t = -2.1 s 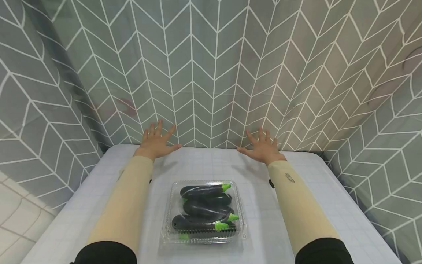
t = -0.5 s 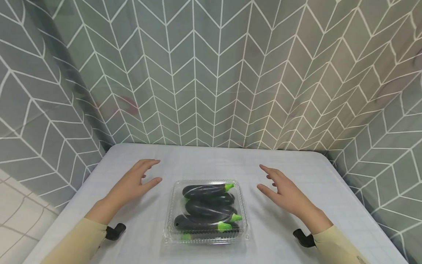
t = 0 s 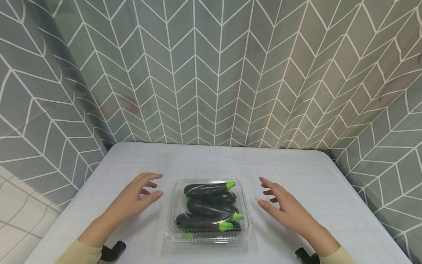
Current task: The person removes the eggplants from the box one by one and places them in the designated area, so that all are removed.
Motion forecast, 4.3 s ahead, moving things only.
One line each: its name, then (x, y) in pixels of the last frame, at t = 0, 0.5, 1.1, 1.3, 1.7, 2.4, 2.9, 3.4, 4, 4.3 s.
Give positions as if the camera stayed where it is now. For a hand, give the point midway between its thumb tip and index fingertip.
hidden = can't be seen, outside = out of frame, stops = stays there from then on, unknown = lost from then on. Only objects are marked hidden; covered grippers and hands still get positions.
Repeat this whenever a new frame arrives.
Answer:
left hand: (159, 186) (161, 207) (163, 225) (163, 232) (161, 242) stops
right hand: (259, 191) (256, 209) (252, 227) (249, 234) (248, 242) (247, 247) stops

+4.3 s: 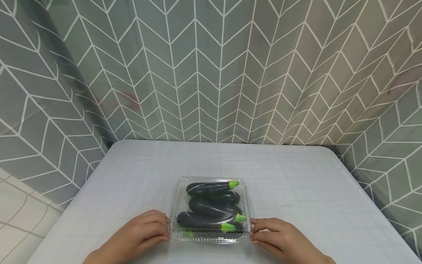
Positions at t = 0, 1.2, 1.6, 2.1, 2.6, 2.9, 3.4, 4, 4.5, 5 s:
clear plastic clamshell box: (210, 209) (208, 202) (208, 196) stops
left hand: (165, 244) (163, 168) (170, 157) (178, 160) (178, 164) (179, 165) (173, 169) (166, 186) (167, 202) (168, 211)
right hand: (253, 247) (250, 171) (246, 142) (238, 161) (237, 167) stops

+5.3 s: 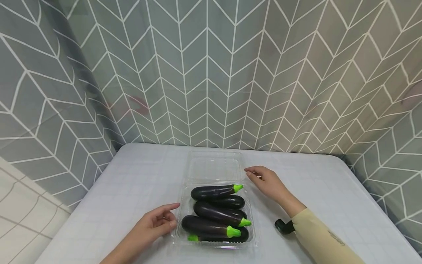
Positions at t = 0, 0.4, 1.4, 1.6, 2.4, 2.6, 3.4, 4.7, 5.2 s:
dark purple eggplant: (216, 192) (216, 192) (221, 190) (223, 188) (247, 179) (251, 180) (276, 181) (281, 185) (281, 186)
right hand: (245, 173) (236, 184) (228, 190) (231, 187) (254, 167) (257, 167) (277, 165) (275, 170) (274, 172)

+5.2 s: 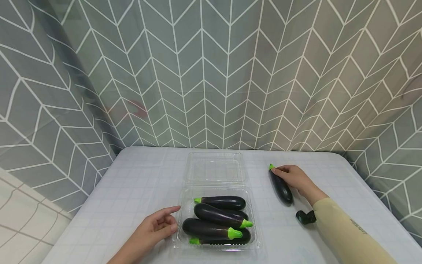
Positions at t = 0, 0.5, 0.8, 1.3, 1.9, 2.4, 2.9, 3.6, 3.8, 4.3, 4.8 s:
right hand: (274, 171) (276, 171) (277, 171) (278, 170) (279, 163) (268, 170) (251, 190) (238, 210) (235, 214) (230, 222) (230, 223)

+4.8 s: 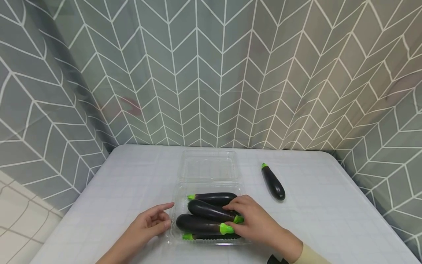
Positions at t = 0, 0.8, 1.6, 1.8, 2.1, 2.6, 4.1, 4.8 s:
dark purple eggplant: (214, 211) (217, 209) (226, 199) (230, 198) (232, 196) (242, 195) (264, 190) (283, 182)
right hand: (223, 219) (224, 214) (235, 200) (238, 196) (242, 190) (249, 185) (266, 173) (283, 163)

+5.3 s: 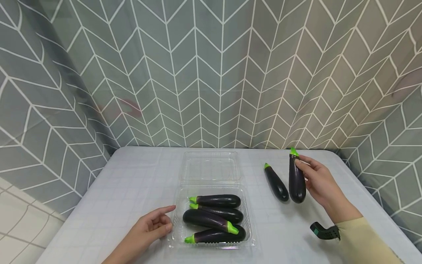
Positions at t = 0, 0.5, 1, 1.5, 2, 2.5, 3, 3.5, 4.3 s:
right hand: (297, 160) (301, 160) (299, 162) (296, 165) (292, 167) (291, 168) (292, 168) (293, 168) (293, 155)

